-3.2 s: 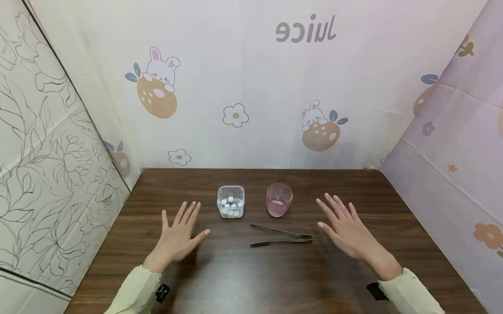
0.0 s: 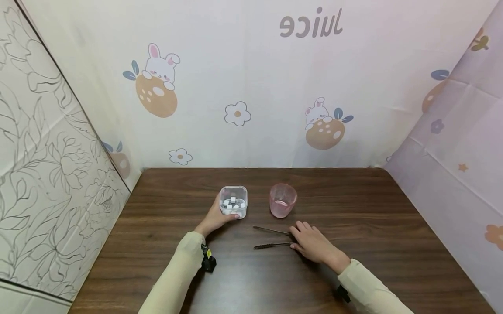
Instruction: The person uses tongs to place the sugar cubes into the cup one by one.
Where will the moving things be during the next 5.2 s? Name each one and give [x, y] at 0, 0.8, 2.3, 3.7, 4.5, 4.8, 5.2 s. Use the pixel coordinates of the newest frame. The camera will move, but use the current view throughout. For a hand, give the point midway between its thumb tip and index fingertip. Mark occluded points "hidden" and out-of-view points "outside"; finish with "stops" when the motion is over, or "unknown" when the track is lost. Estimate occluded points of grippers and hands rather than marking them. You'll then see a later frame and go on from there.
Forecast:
metal tongs: [284, 239] [285, 231] [258, 196] [245, 197] [245, 197] [246, 197] [249, 196]
right hand: [299, 242] [300, 237] [270, 198] [262, 197] [261, 199] [263, 201] [266, 201]

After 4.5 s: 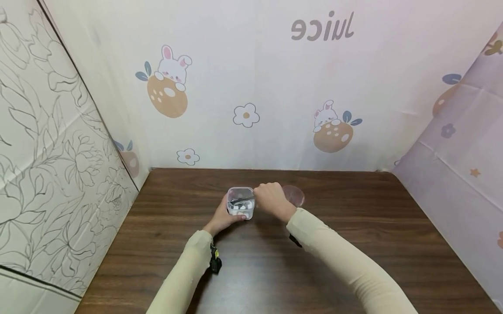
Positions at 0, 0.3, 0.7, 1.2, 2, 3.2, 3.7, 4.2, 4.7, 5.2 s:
metal tongs: [253, 198] [254, 198] [257, 197] [262, 197] [274, 193] [310, 192] [318, 196] [311, 197] [309, 198] [306, 198]
white sugar cube: hidden [233, 202] [234, 201] [238, 199] [247, 193] [280, 189] [289, 194] [285, 197] [285, 199] [285, 202]
right hand: [269, 200] [271, 202] [273, 203] [277, 203] [288, 196] [326, 198] [332, 200] [328, 204] [326, 203] [322, 205]

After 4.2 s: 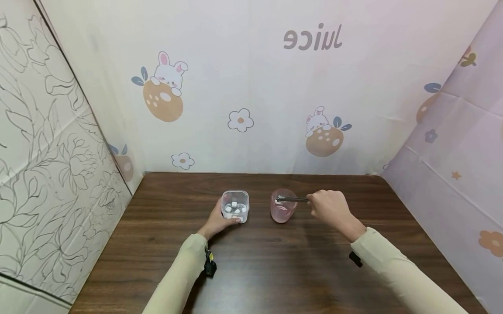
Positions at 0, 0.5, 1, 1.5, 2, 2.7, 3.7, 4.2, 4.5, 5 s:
metal tongs: [304, 200] [302, 200] [298, 200] [297, 201] [300, 199] [300, 188] [263, 197] [251, 202] [248, 203] [246, 205]
right hand: [320, 206] [318, 205] [314, 207] [312, 207] [317, 204] [316, 194] [277, 201] [267, 207] [264, 209] [262, 209]

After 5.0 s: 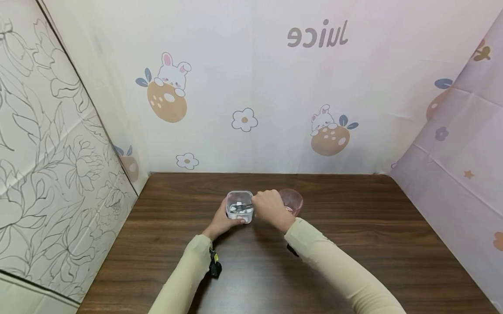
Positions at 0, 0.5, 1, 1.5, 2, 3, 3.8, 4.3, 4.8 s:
metal tongs: [251, 206] [251, 206] [253, 205] [257, 202] [263, 201] [293, 195] [313, 196] [312, 199] [305, 201]
white sugar cube: [233, 208] [234, 208] [234, 207] [235, 204] [238, 203] [264, 192] [284, 192] [286, 199] [282, 202]
right hand: [267, 209] [267, 208] [269, 210] [273, 210] [284, 207] [309, 200] [329, 202] [329, 206] [322, 207]

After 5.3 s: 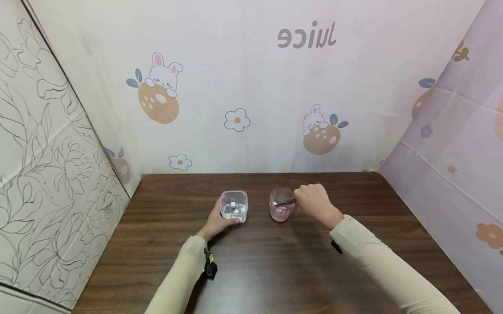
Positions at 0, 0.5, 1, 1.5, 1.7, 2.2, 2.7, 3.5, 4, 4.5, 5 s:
metal tongs: [295, 201] [294, 200] [300, 196] [304, 190] [298, 190] [284, 193] [270, 195] [255, 202] [251, 204] [246, 206] [246, 206]
right hand: [310, 207] [311, 205] [319, 201] [319, 195] [316, 195] [301, 197] [288, 198] [272, 207] [269, 206] [263, 203] [263, 204]

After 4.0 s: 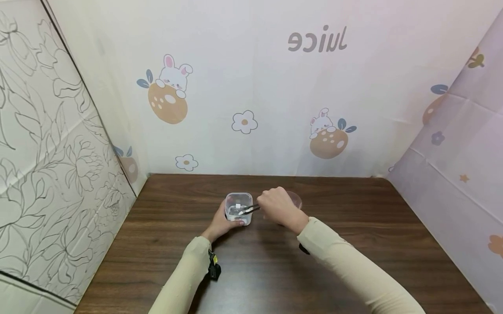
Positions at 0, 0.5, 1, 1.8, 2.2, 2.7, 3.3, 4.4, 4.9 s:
metal tongs: [256, 207] [251, 209] [252, 209] [256, 206] [261, 204] [266, 202] [279, 198] [313, 196] [314, 201]
white sugar cube: hidden hidden [233, 216] [235, 213] [237, 210] [241, 207] [251, 200] [281, 196] [284, 200]
right hand: [275, 210] [268, 206] [269, 207] [274, 205] [279, 208] [282, 204] [293, 199] [328, 200] [327, 203]

